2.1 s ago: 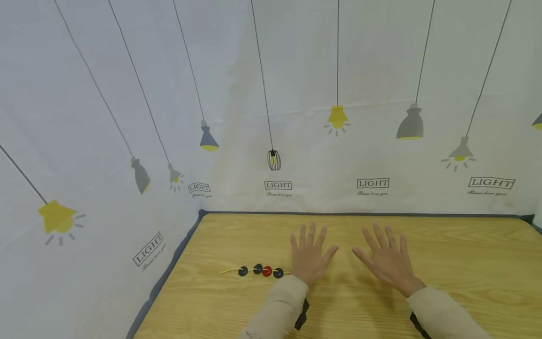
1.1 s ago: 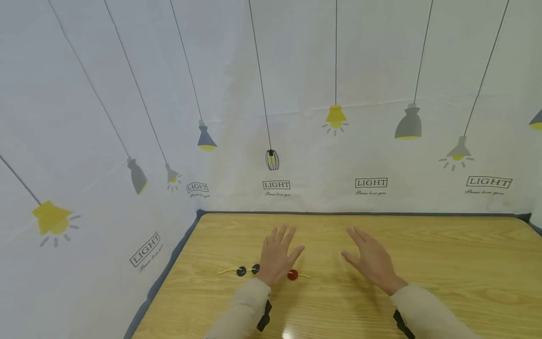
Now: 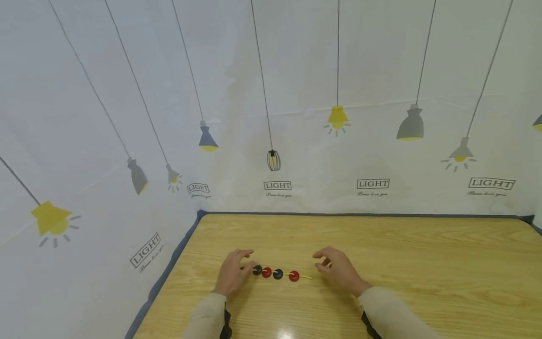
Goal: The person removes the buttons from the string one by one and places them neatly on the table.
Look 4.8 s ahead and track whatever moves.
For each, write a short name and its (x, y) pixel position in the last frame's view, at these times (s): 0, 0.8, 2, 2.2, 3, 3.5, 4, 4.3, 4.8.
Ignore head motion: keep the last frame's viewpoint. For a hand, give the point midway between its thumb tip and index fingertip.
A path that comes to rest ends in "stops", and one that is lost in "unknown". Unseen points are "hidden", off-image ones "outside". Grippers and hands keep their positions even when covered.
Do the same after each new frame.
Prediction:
yellow string: (272, 271) (272, 271) (271, 272) (271, 272) (274, 272) (283, 274) (301, 274) (311, 271) (332, 267)
black button: (242, 272) (242, 272) (243, 272) (242, 272) (245, 273) (255, 275) (272, 273) (282, 272) (301, 268)
black button: (257, 270) (257, 270) (257, 270) (257, 270) (260, 271) (270, 273) (288, 272) (297, 270) (319, 266)
red button: (267, 272) (267, 272) (267, 272) (267, 272) (269, 273) (280, 275) (298, 274) (308, 273) (330, 268)
black button: (278, 274) (278, 274) (278, 274) (278, 274) (280, 275) (292, 275) (310, 275) (321, 273) (344, 268)
red button: (294, 276) (294, 276) (294, 276) (294, 276) (297, 277) (309, 277) (328, 274) (339, 272) (362, 269)
left hand: (255, 252) (240, 263) (238, 266) (237, 266) (239, 267) (249, 267) (266, 262) (274, 261) (291, 259)
right hand: (312, 257) (302, 268) (303, 271) (303, 272) (307, 270) (318, 268) (335, 266) (346, 264) (368, 262)

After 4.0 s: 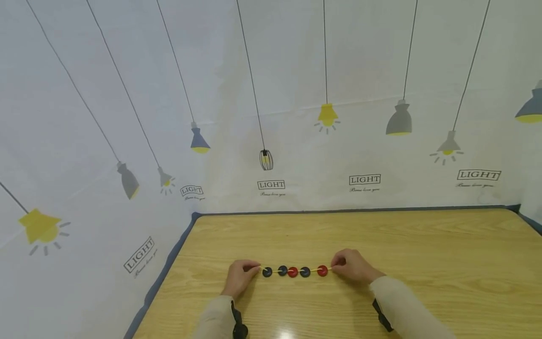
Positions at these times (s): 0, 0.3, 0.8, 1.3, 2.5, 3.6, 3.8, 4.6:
yellow string: (296, 271) (306, 268) (327, 263) (340, 264) (350, 264) (351, 264) (344, 264) (370, 265)
black button: (268, 272) (277, 270) (296, 266) (308, 267) (320, 267) stops
black button: (283, 270) (293, 268) (313, 263) (325, 263) (337, 263) stops
red button: (293, 272) (303, 270) (324, 264) (337, 265) (347, 265) (348, 265) (348, 265) hidden
black button: (305, 272) (315, 270) (338, 264) (350, 265) (361, 265) stops
red button: (323, 270) (333, 268) (356, 265) (370, 264) (380, 265) stops
left hand: (262, 261) (269, 260) (286, 258) (296, 260) (304, 262) (313, 259) stops
right hand: (329, 262) (340, 260) (362, 257) (376, 257) (387, 260) (368, 248) (350, 250) (322, 257)

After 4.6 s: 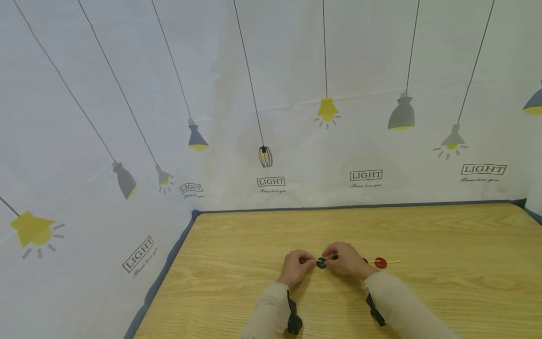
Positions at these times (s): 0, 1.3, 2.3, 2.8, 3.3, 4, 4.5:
yellow string: (371, 263) (370, 262) (321, 257) (324, 261) (391, 261) (332, 256) (330, 255)
left hand: (314, 256) (314, 251) (319, 252) (325, 250) (328, 251) (325, 251) (318, 249)
right hand: (323, 255) (321, 253) (325, 252) (326, 250) (326, 251) (330, 251) (333, 251)

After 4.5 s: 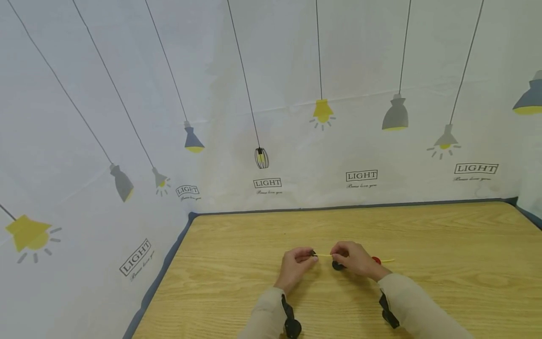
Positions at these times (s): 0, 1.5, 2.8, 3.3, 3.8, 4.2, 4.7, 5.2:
black button: (313, 253) (297, 255) stops
left hand: (314, 249) (300, 251) (299, 251) (318, 250) (329, 255) (323, 250) (323, 250) (329, 255)

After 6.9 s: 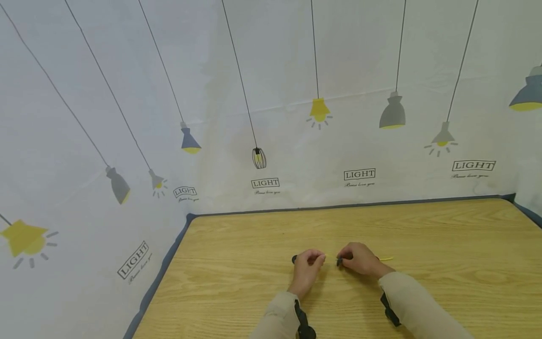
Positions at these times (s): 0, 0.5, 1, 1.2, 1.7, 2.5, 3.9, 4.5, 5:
black button: (340, 262) (339, 262) (336, 258) (337, 258) (334, 256) (335, 260) (335, 257) (336, 257) (327, 254)
left hand: (323, 251) (323, 250) (322, 250) (320, 250) (320, 245) (324, 249) (331, 252) (334, 251) (327, 249)

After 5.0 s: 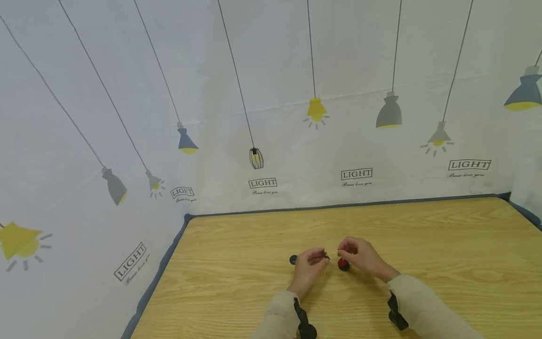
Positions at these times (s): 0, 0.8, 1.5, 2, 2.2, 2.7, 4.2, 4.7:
yellow string: (335, 254) (331, 253) (328, 261) stops
black button: (324, 254) (302, 249) (285, 249) (282, 256) (282, 258) (283, 260) (284, 260) hidden
left hand: (324, 249) (303, 244) (288, 244) (284, 251) (284, 253) (284, 254) (285, 251) (304, 247)

